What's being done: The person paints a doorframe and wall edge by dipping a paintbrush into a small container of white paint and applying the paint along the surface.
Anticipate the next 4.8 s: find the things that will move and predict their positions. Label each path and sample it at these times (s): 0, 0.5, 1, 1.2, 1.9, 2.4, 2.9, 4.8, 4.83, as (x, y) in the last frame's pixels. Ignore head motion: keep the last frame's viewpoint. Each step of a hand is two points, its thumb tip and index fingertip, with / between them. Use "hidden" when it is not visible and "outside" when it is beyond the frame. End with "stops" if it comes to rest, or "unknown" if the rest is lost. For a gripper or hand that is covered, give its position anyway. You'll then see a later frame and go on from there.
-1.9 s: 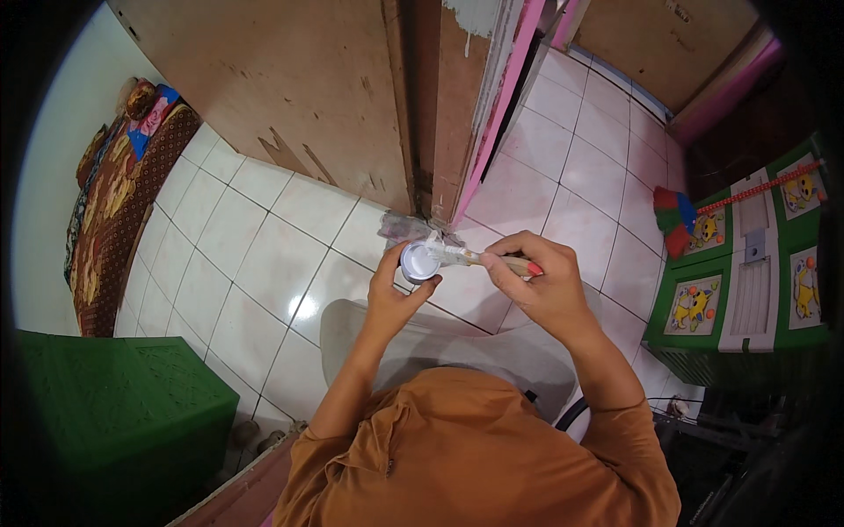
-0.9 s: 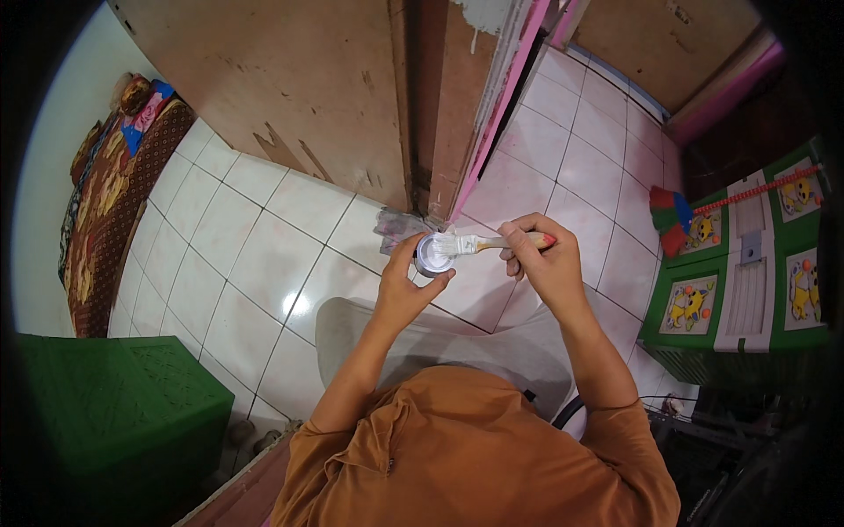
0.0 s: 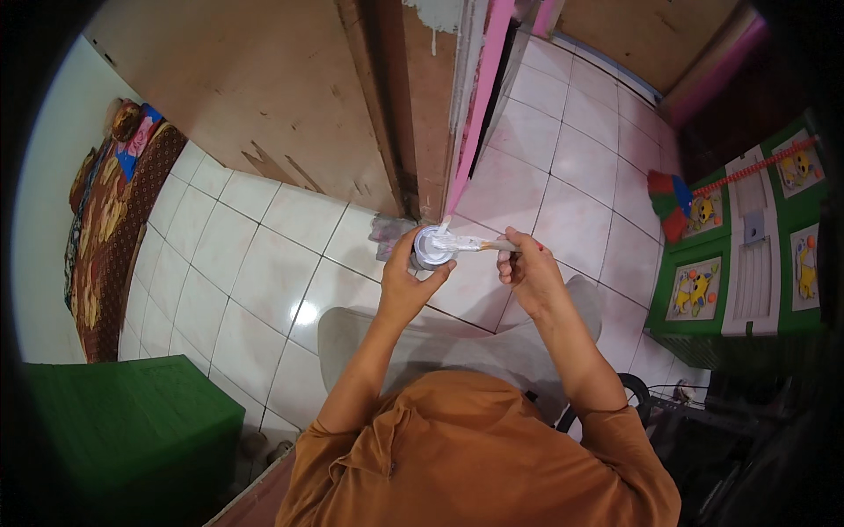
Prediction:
wooden paintbrush with red tip: (485, 245) (538, 196) (546, 161) (560, 129) (574, 130) (580, 119) (550, 167) (566, 142) (568, 147)
small can of white paint with stirrer: (433, 246) (469, 220) (470, 246) (465, 250) (470, 260) (481, 264) (484, 267) (484, 257) (484, 257)
left hand: (451, 264)/(427, 226) (488, 238)/(464, 205) (488, 262)/(465, 227) (484, 267)/(461, 232) (490, 276)/(464, 242) (498, 280)/(475, 244) (501, 282)/(478, 247) (501, 273)/(480, 238) (501, 274)/(480, 238)
right hand: (511, 228)/(501, 240) (562, 188)/(552, 198) (562, 151)/(555, 162) (574, 122)/(565, 132) (584, 128)/(576, 137) (587, 115)/(582, 125) (554, 159)/(552, 166) (574, 143)/(571, 151) (575, 146)/(573, 154)

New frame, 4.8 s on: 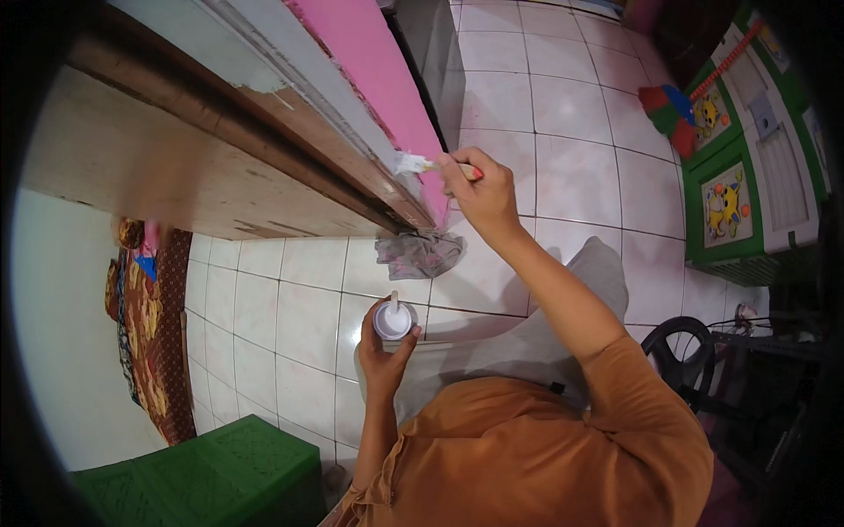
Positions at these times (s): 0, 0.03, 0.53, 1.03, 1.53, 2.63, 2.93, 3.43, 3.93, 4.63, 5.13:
wooden paintbrush with red tip: (435, 166) (441, 171) (461, 202) (457, 266) (475, 229) (467, 220) (467, 220) (470, 214) (471, 214) (473, 202) (463, 219)
small can of white paint with stirrer: (393, 320) (393, 320) (409, 372) (386, 399) (415, 291) (421, 286) (423, 286) (426, 283) (430, 282) (424, 282) (420, 281)
left hand: (417, 330)/(385, 302) (417, 331)/(384, 302) (436, 381)/(400, 354) (411, 411)/(377, 385) (438, 299)/(407, 276) (438, 289)/(411, 275) (440, 289)/(414, 276) (443, 286)/(418, 273) (447, 286)/(421, 271) (441, 286)/(415, 272) (435, 284)/(412, 271)
right hand: (443, 164)/(451, 171) (447, 166)/(454, 173) (469, 193)/(470, 201) (464, 259)/(468, 264) (476, 221)/(478, 227) (471, 214)/(471, 220) (470, 215)/(470, 220) (472, 210)/(473, 214) (472, 210)/(474, 215) (475, 196)/(475, 198) (469, 224)/(466, 221)

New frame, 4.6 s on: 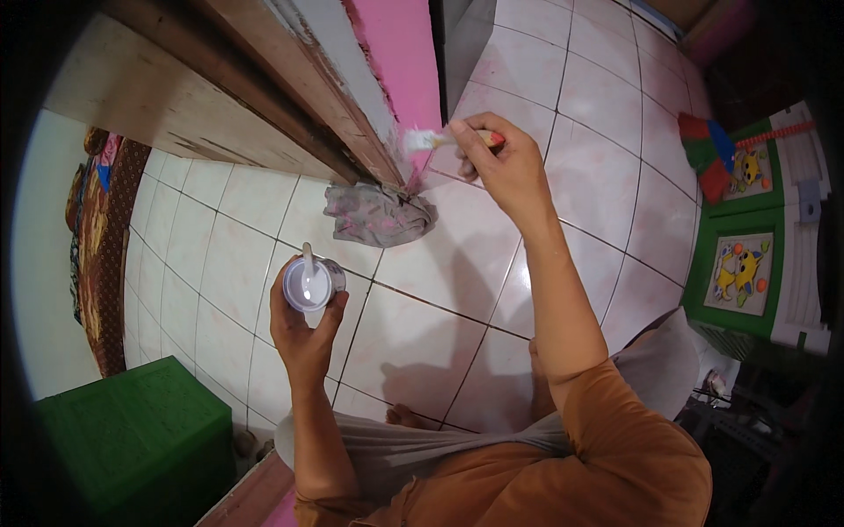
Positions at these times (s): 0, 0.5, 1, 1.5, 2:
wooden paintbrush with red tip: (450, 138) (425, 174) (415, 142) (428, 157) (432, 159)
right hand: (458, 124)/(456, 133) (432, 185)/(429, 178) (417, 151)/(414, 142) (430, 165)/(426, 159) (434, 165)/(435, 162)

